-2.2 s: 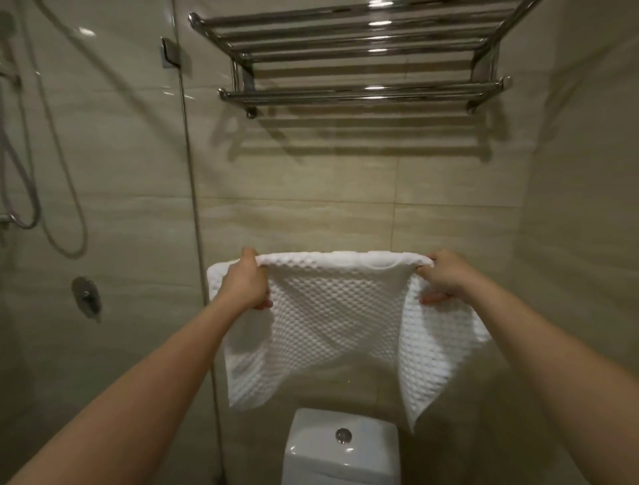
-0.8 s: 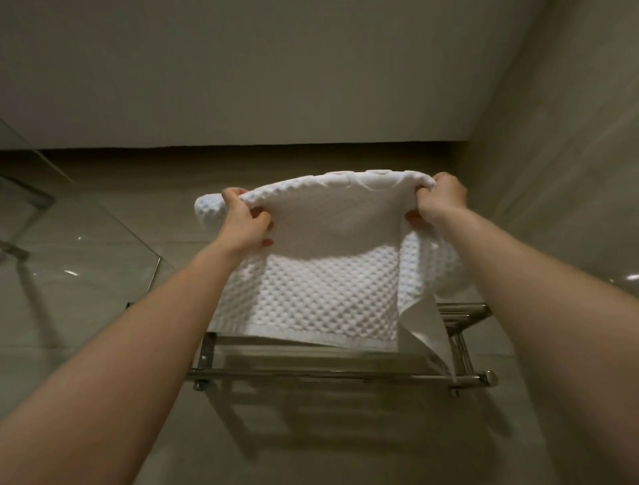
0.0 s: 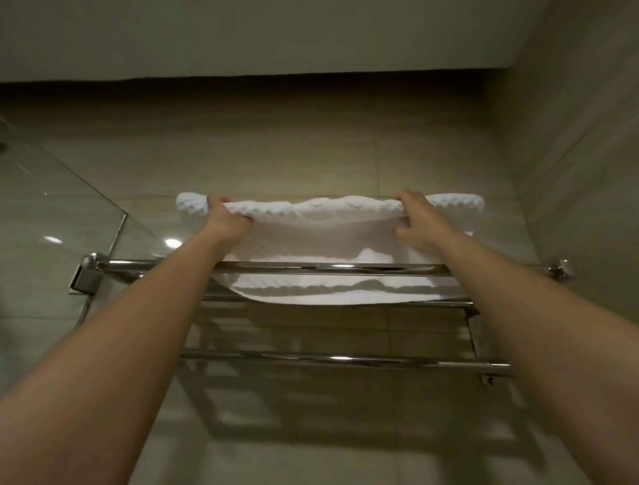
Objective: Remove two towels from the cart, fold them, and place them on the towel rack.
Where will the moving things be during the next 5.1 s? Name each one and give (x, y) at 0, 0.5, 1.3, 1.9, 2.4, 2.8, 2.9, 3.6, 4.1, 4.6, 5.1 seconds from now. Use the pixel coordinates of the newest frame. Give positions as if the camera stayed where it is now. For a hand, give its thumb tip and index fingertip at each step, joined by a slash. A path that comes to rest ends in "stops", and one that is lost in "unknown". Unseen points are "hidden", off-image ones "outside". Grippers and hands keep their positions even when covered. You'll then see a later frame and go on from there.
white waffle towel with embossed logo: (329, 243) (326, 256) (337, 279) (341, 279) (335, 276) (338, 260) (344, 269) (341, 274) (346, 245) (342, 232) (354, 245)
left hand: (250, 214)/(229, 199) (235, 230)/(216, 224) (345, 255)/(343, 237) (330, 238)/(327, 237) (328, 238)/(323, 238) (326, 239)/(322, 237) (325, 237)/(322, 236) (326, 239)/(322, 237) (318, 209)/(315, 210) (316, 199)/(314, 195) (327, 217)/(326, 214)
right hand: (397, 228)/(391, 202) (389, 244)/(392, 246) (379, 262)/(367, 249) (374, 308)/(362, 288) (360, 261)/(359, 263) (370, 279)/(371, 281) (374, 299)/(385, 309) (363, 330)/(357, 297) (363, 277)/(369, 282) (350, 254)/(364, 227) (360, 292)/(372, 299)

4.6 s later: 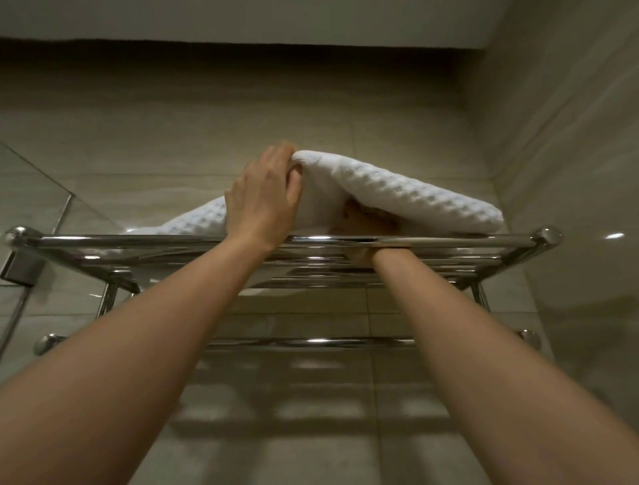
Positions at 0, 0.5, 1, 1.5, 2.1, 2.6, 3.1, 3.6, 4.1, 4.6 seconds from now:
white waffle towel with embossed logo: (321, 205) (336, 215) (322, 217) (313, 210) (318, 202) (304, 225) (298, 216) (309, 220) (304, 219) (291, 219)
left hand: (292, 163)/(290, 160) (305, 184)/(304, 181) (297, 219)/(280, 204) (245, 206)/(210, 216) (256, 182)/(254, 175) (227, 217)/(218, 220) (211, 207)/(202, 216) (229, 206)/(224, 211) (225, 185)/(219, 188) (222, 183)/(219, 180)
right hand: (329, 230)/(344, 203) (341, 267)/(354, 275) (324, 285)/(300, 259) (365, 203)/(357, 213) (383, 183)/(402, 175) (351, 227)/(352, 197) (375, 199)/(379, 178) (387, 251)/(374, 211) (245, 298)/(254, 301) (224, 271)/(239, 261)

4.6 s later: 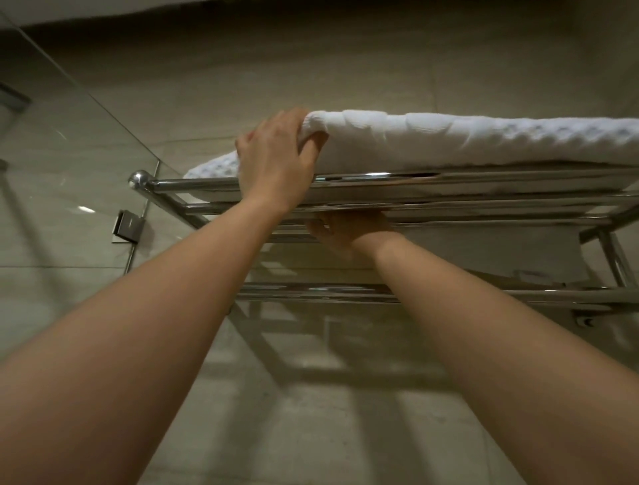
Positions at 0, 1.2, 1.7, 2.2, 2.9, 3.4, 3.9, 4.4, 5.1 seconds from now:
white waffle towel with embossed logo: (389, 160) (406, 161) (403, 165) (408, 163) (396, 162) (395, 172) (386, 167) stops
left hand: (320, 121)/(313, 120) (314, 129)/(310, 127) (318, 128)/(309, 133) (318, 130)/(311, 129) (282, 176)/(302, 153) (306, 177)/(299, 162) (476, 219)/(432, 165) outside unknown
right hand: (313, 221)/(323, 214) (445, 259)/(451, 221) (441, 238)/(452, 215) (439, 255)/(442, 241) (497, 152)/(477, 133) (509, 168)/(509, 159) (571, 221)/(535, 169) outside unknown

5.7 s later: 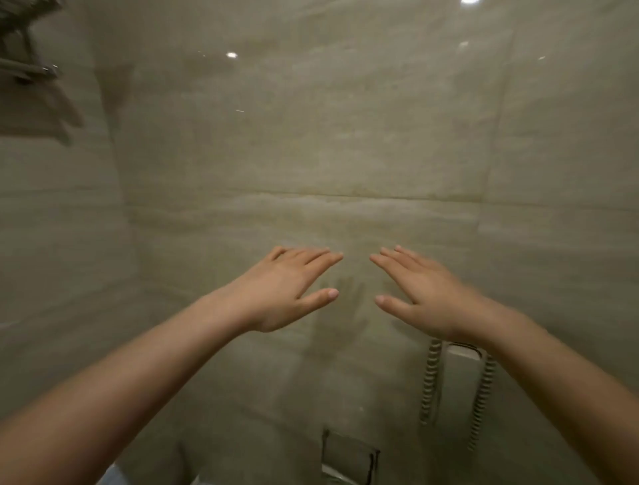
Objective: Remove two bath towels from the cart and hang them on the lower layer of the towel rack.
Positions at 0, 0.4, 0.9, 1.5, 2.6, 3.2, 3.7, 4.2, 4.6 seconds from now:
left hand: (343, 289)/(347, 247) outside outside unknown
right hand: (368, 291)/(366, 244) outside outside unknown

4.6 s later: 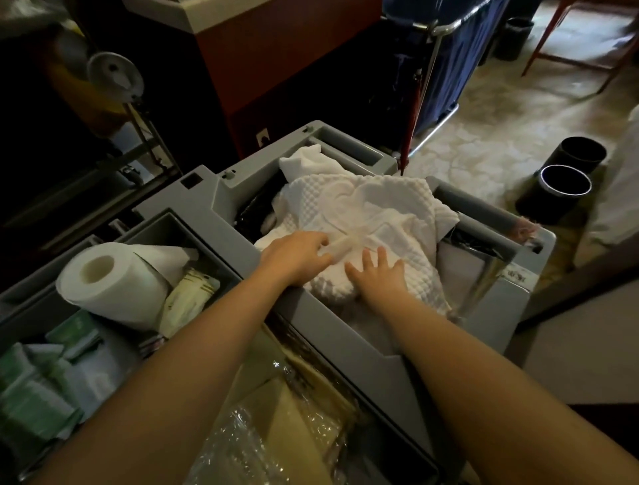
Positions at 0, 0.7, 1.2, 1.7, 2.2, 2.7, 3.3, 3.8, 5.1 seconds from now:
white quilted towel: (364, 228) (363, 214) (368, 214) (320, 172) (31, 198) hidden hidden hidden hidden
left hand: (332, 251)/(328, 238) (323, 251)/(322, 213) (318, 200)/(319, 178) (235, 93)/(241, 93) unknown
right hand: (354, 292)/(346, 259) (368, 232)/(370, 240) (359, 280)/(381, 215) (414, 160)/(404, 144) unknown

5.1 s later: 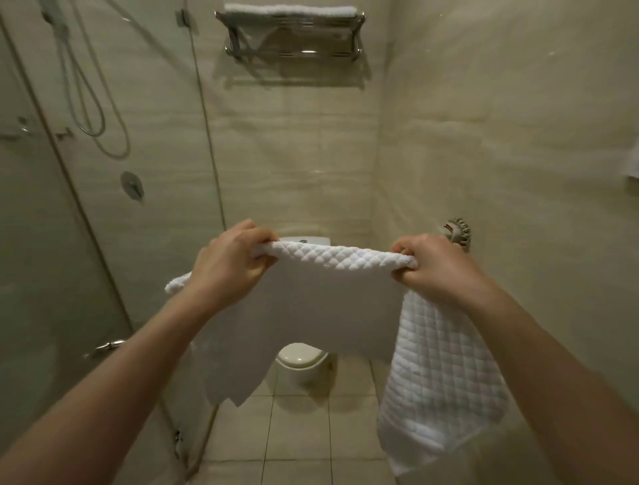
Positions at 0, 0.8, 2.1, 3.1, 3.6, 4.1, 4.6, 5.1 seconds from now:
white quilted towel: (334, 305) (318, 221) (301, 151) (287, 20) outside outside outside outside
left hand: (276, 254)/(278, 245) (281, 196)/(278, 190) (277, 142)/(276, 144) (277, 16)/outside outside outside outside outside
right hand: (395, 269)/(393, 268) (351, 210)/(362, 205) (331, 145)/(325, 145) outside outside outside outside outside

